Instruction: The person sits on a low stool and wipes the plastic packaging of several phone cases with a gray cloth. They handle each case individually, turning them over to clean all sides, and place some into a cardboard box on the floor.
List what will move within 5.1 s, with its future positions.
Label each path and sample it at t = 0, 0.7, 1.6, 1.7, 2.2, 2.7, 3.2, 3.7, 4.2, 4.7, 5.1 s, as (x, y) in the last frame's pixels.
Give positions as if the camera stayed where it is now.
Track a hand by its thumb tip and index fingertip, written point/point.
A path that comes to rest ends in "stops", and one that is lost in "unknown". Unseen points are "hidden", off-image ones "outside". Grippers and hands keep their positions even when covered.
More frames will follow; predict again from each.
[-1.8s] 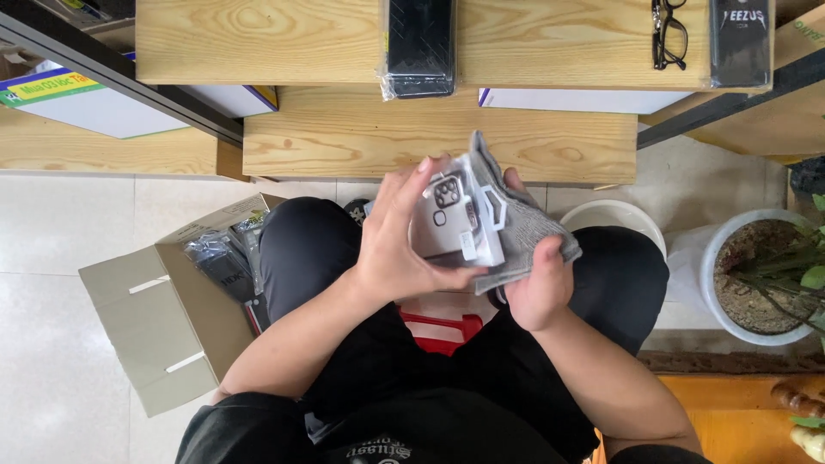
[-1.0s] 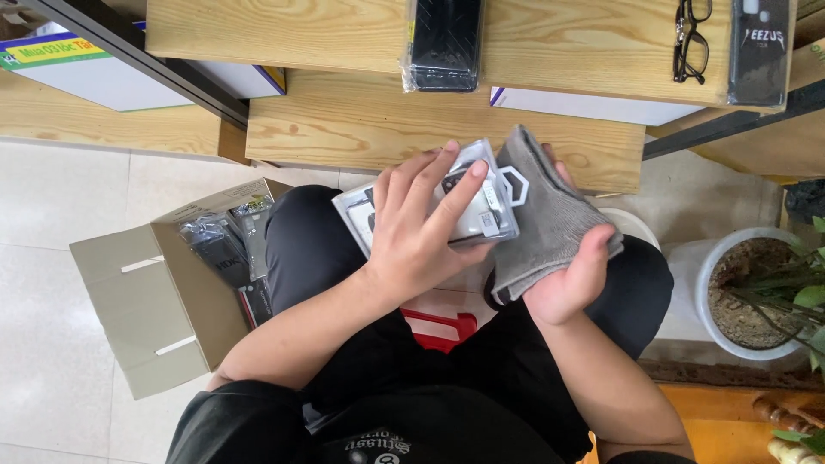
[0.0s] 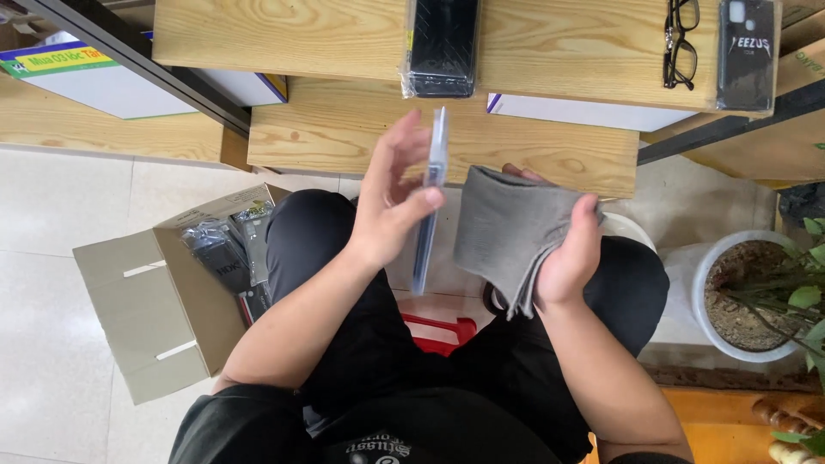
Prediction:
gray cloth: (516, 235) (426, 237) (467, 244) (456, 250) (457, 257) (453, 244) (551, 258) (541, 250) (522, 245) (510, 242) (501, 237)
phone case in white IRIS box: (431, 204) (425, 192) (374, 170) (356, 167) (384, 199) (259, 157) (227, 161) (246, 178) (258, 202) (286, 233) (292, 237)
left hand: (446, 194)/(412, 113) (371, 156)/(420, 121) (286, 211)/(286, 112) (268, 223)/(255, 120) (358, 285)/(293, 174) (259, 214)/(122, 156) (220, 139)/(163, 144) (220, 166)/(193, 180) (277, 194)/(226, 182) (260, 224)/(247, 210) (273, 226)/(269, 225)
right hand: (589, 193)/(517, 169) (393, 309)/(377, 246) (505, 200)/(449, 173) (494, 206)/(441, 185) (482, 212)/(443, 191) (496, 217)/(453, 202) (589, 259)/(581, 222) (573, 244)/(569, 215) (551, 235)/(546, 208) (534, 227)/(535, 199) (525, 220)/(527, 189)

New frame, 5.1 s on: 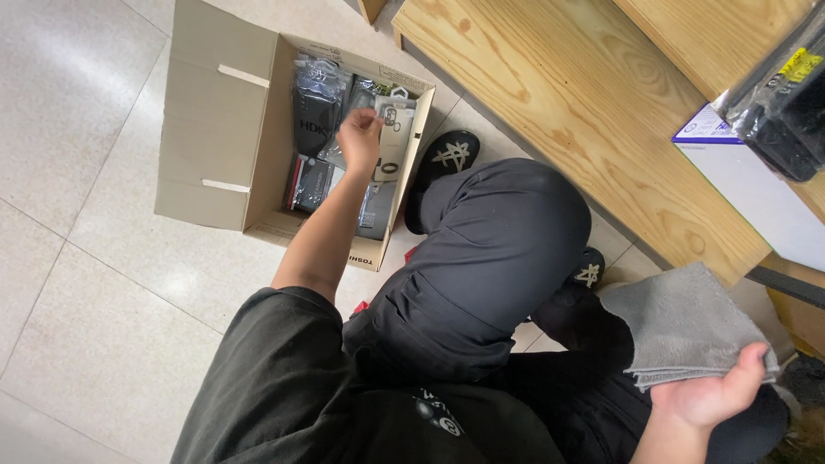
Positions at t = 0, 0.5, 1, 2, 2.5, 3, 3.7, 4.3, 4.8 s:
gray cloth: (686, 327) (675, 325) (678, 327) (738, 340) (813, 347) outside outside (821, 308) outside
phone case in white IRIS box: (391, 142) (394, 134) (390, 136) (396, 107) hidden hidden hidden hidden hidden
left hand: (380, 120)/(378, 116) (381, 133)/(382, 115) (373, 155)/(370, 151) (343, 154)/(354, 150) (582, 153)/(589, 138) outside outside outside outside
right hand: (758, 348)/(749, 298) (748, 342)/(725, 295) (752, 345)/(732, 294) outside/(798, 306) outside outside outside outside outside

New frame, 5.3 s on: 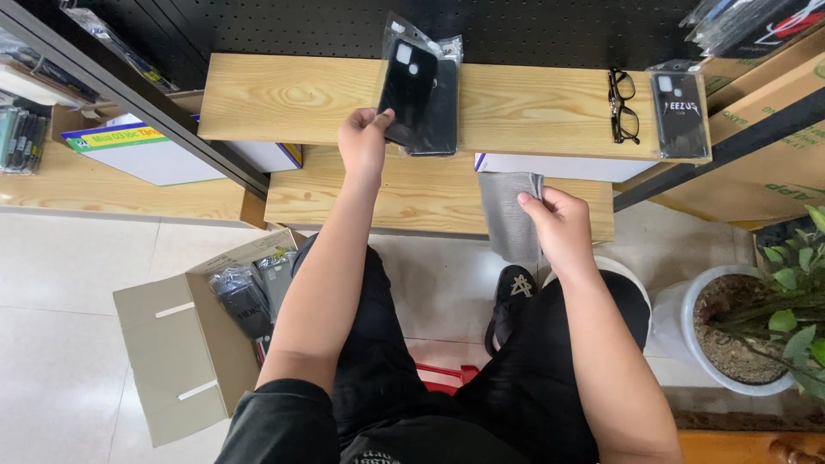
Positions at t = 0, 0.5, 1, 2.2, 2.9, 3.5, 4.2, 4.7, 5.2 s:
gray cloth: (511, 215) (524, 180) (472, 187) (441, 220) (502, 217) (426, 244) (460, 198) (416, 264) (514, 224)
black phone case in clear plastic sleeve: (409, 90) (465, 210) (463, 232) (449, 199) (425, 195) (431, 188) (450, 241) (376, 161) (450, 207)
left hand: (387, 116)/(383, 119) (465, 259)/(468, 223) (462, 265)/(480, 228) (397, 200)/(446, 184) (405, 189)/(413, 159) (381, 180)/(422, 158) (426, 210)/(464, 195) (343, 156)/(354, 133) (470, 233)/(475, 227)
right hand: (523, 201)/(523, 206) (536, 195)/(533, 190) (454, 220)/(472, 174) (421, 262)/(410, 216) (508, 201)/(518, 193) (403, 287)/(399, 236) (446, 231)/(447, 180) (423, 288)/(396, 256) (533, 205)/(503, 190)

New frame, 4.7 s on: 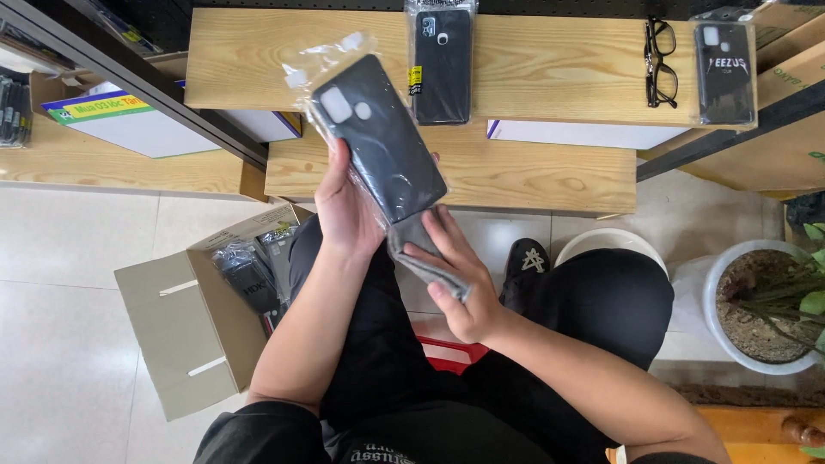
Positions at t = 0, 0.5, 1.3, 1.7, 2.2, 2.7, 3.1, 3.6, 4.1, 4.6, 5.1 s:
gray cloth: (425, 255) (535, 208) (482, 247) (480, 236) (527, 207) (469, 227) (517, 196) (510, 214) (525, 188) (439, 243) (499, 170)
black phone case in clear plastic sleeve: (379, 138) (463, 188) (438, 185) (408, 156) (441, 177) (407, 158) (470, 215) (433, 179) (472, 224) (444, 186) (473, 239)
left hand: (341, 134)/(352, 106) (485, 218)/(490, 211) (460, 204)/(463, 194) (433, 181)/(433, 173) (467, 201)/(476, 203) (399, 159)/(414, 146) (466, 215)/(478, 199) (401, 167)/(436, 156) (454, 204)/(480, 189) (416, 173)/(459, 177) (477, 224)/(496, 188)
right hand: (433, 282)/(404, 247) (558, 187)/(523, 169) (493, 211)/(485, 200) (502, 209)/(485, 198) (537, 190)/(524, 173) (468, 253)/(463, 200) (507, 221)/(515, 160) (521, 228)/(525, 195) (517, 206)/(524, 152) (419, 294)/(405, 236) (494, 188)/(489, 140)

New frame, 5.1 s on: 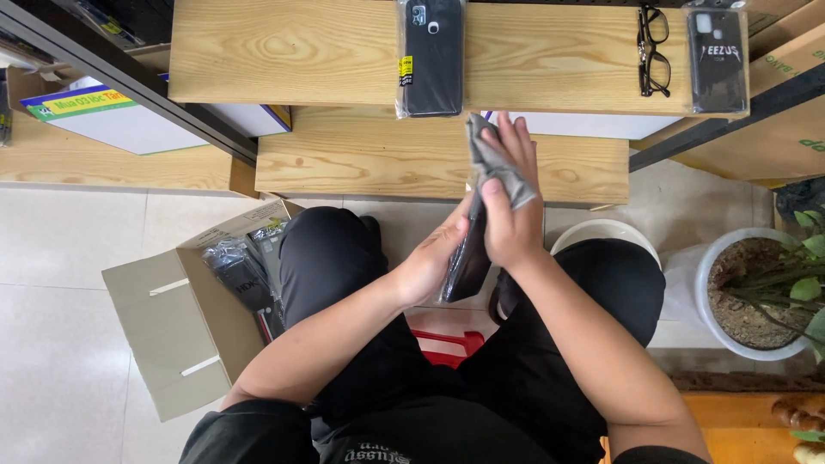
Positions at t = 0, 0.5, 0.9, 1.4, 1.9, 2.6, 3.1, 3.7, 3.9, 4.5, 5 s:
gray cloth: (495, 161) (428, 235) (487, 172) (423, 257) (485, 193) (417, 267) (488, 189) (430, 253) (457, 220) (456, 183) (451, 199)
black phone case in clear plastic sleeve: (469, 232) (436, 174) (463, 224) (400, 165) (453, 214) (397, 166) (451, 220) (405, 172) (432, 193) (440, 221) (440, 215)
left hand: (473, 216)/(491, 179) (410, 164)/(414, 119) (469, 210)/(480, 163) (377, 147)/(386, 113) (461, 207)/(448, 155) (393, 159)/(372, 122) (464, 205)/(452, 157) (406, 173)/(382, 128) (435, 193)/(424, 145) (426, 208)/(453, 159) (397, 163)/(454, 155)
right hand: (490, 179)/(485, 130) (417, 274)/(414, 216) (483, 192)/(486, 132) (429, 289)/(412, 227) (491, 223)/(485, 146) (438, 301)/(403, 241) (513, 212)/(488, 135) (441, 274)/(422, 214) (459, 241)/(447, 179) (437, 241)/(426, 174) (408, 258)/(401, 199)

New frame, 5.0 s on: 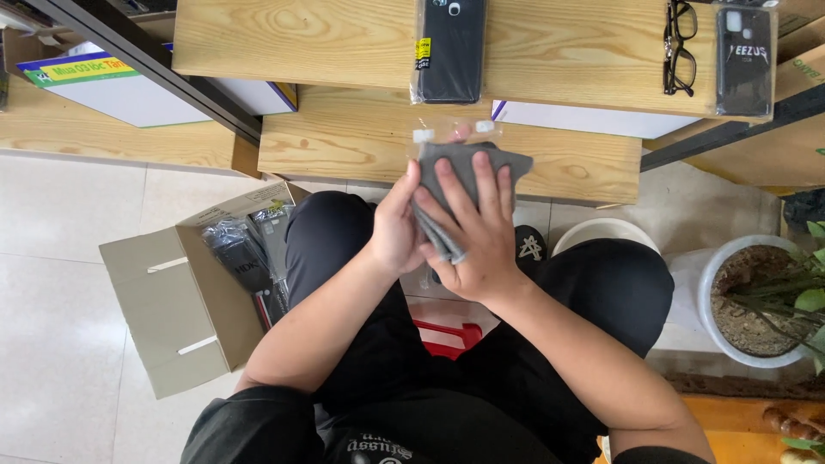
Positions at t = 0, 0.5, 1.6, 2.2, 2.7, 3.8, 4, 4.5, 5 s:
gray cloth: (467, 191) (445, 238) (494, 201) (517, 192) (549, 182) (476, 215) (495, 198) (486, 203) (542, 187)
black phone case in clear plastic sleeve: (454, 206) (374, 142) (457, 249) (461, 233) (451, 215) (443, 272) (451, 257) (446, 267) (449, 228)
left hand: (413, 150)/(472, 144) (316, 108)/(330, 67) (461, 234)/(494, 221) (454, 235)/(494, 176) (438, 215)/(461, 151) (455, 244)/(484, 204) (451, 247)/(481, 210) (457, 246)/(485, 207) (448, 226)/(468, 141)
right hand: (418, 249)/(415, 188) (454, 246)/(432, 219) (505, 256)/(462, 210) (542, 206)/(499, 171) (592, 188)/(582, 178) (458, 279)/(416, 226) (505, 246)/(466, 204) (477, 260)/(444, 210) (579, 172)/(539, 147)

